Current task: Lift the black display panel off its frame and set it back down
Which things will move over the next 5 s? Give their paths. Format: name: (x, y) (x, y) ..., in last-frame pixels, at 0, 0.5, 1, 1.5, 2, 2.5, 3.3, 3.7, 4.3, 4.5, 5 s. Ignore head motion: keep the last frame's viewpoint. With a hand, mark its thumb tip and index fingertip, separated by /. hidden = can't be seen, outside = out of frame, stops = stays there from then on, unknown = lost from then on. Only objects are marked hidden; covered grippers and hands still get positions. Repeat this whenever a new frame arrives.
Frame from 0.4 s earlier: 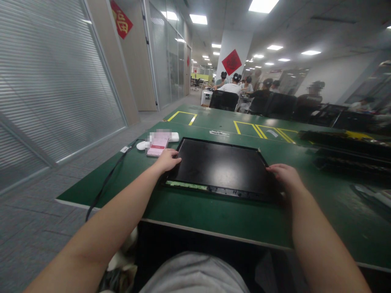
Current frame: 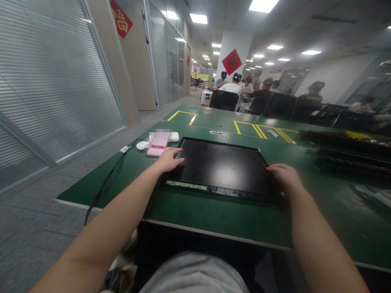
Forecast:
left hand: (183, 160)/(182, 152) (190, 181)/(197, 169) (192, 183)/(199, 171) (191, 182)/(200, 172) (192, 182)/(200, 172) (184, 163)/(184, 154) (173, 159)/(180, 152) (171, 159)/(180, 151) (176, 154)/(179, 144) (176, 152)/(178, 144) (179, 152)/(177, 144)
right hand: (267, 169)/(269, 169) (268, 169)/(268, 169) (260, 170)/(256, 163) (260, 171)/(255, 168) (260, 170)/(255, 167) (270, 170)/(268, 167) stops

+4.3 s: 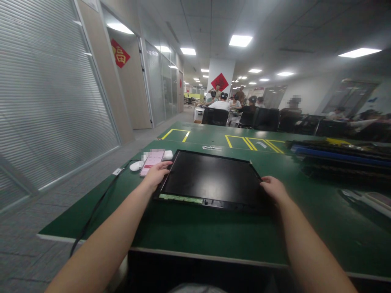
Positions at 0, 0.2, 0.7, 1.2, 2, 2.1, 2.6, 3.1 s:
left hand: (170, 173)/(173, 163) (170, 171)/(172, 162) (173, 171)/(171, 162) (174, 173)/(178, 164) (177, 174)/(177, 168) (177, 174)/(177, 169) (180, 174)/(177, 169) (180, 175)/(177, 169)

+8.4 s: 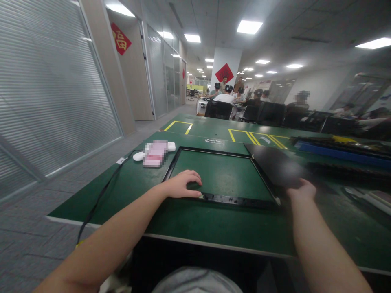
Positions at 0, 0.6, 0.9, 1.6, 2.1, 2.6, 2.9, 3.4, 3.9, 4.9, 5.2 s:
black display panel: (278, 166) (278, 160) (267, 159) (241, 155) (232, 163) (212, 165) (209, 163) (213, 164) (211, 167) (216, 168) (216, 167)
left hand: (200, 197)/(203, 188) (200, 182)/(201, 179) (189, 163)/(189, 160) (178, 150)/(182, 149) (176, 151)/(181, 146) (166, 150)/(169, 146) (165, 150)/(168, 144) (173, 154)/(175, 150) (174, 156)/(174, 154) (181, 161)/(180, 158) (181, 161)/(181, 156)
right hand: (297, 178)/(299, 174) (303, 171)/(305, 167) unknown

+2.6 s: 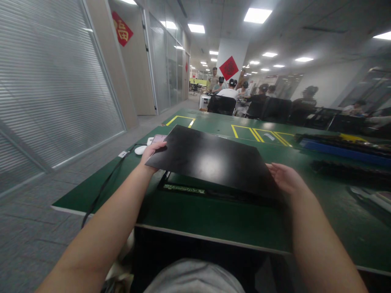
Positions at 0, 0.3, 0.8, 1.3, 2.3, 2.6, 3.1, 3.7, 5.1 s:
black display panel: (214, 160) (211, 159) (214, 160) (213, 163) (218, 163) (218, 163) (218, 166) stops
left hand: (167, 144)/(170, 140) (167, 144)/(169, 139) (174, 148)/(177, 145) (176, 151)/(176, 148) (183, 156)/(181, 153) (182, 156)/(182, 151) (184, 157)/(184, 154) (182, 157)/(183, 154) (182, 157)/(184, 151)

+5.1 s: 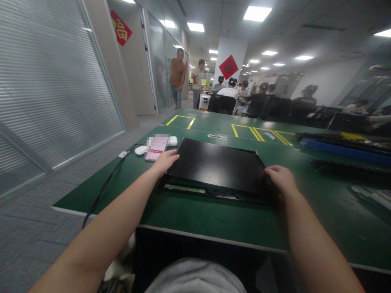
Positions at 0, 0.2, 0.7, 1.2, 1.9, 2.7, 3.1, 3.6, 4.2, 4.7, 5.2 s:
left hand: (182, 157)/(184, 151) (182, 157)/(184, 151) (183, 156)/(184, 151) (183, 157)/(184, 151) (183, 157)/(184, 153) (179, 160)/(181, 160) stops

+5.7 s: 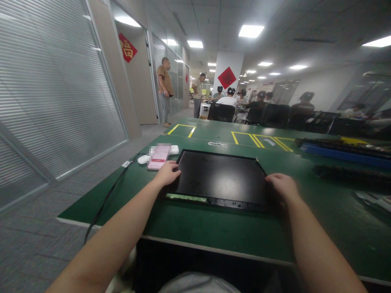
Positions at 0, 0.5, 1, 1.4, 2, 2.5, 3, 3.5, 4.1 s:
left hand: (180, 171)/(180, 169) (180, 171)/(180, 169) (188, 184)/(189, 175) (184, 193)/(190, 179) (179, 194)/(190, 180) (180, 192)/(191, 182) (180, 192)/(191, 181) (179, 173)/(180, 167) (174, 174)/(180, 171)
right hand: (268, 179)/(267, 180) (268, 179)/(267, 180) (268, 178)/(266, 180) (269, 178)/(267, 180) (269, 177)/(267, 179) (262, 180)/(258, 178) (262, 180)/(258, 178) (269, 179)/(266, 177) (269, 181)/(265, 179)

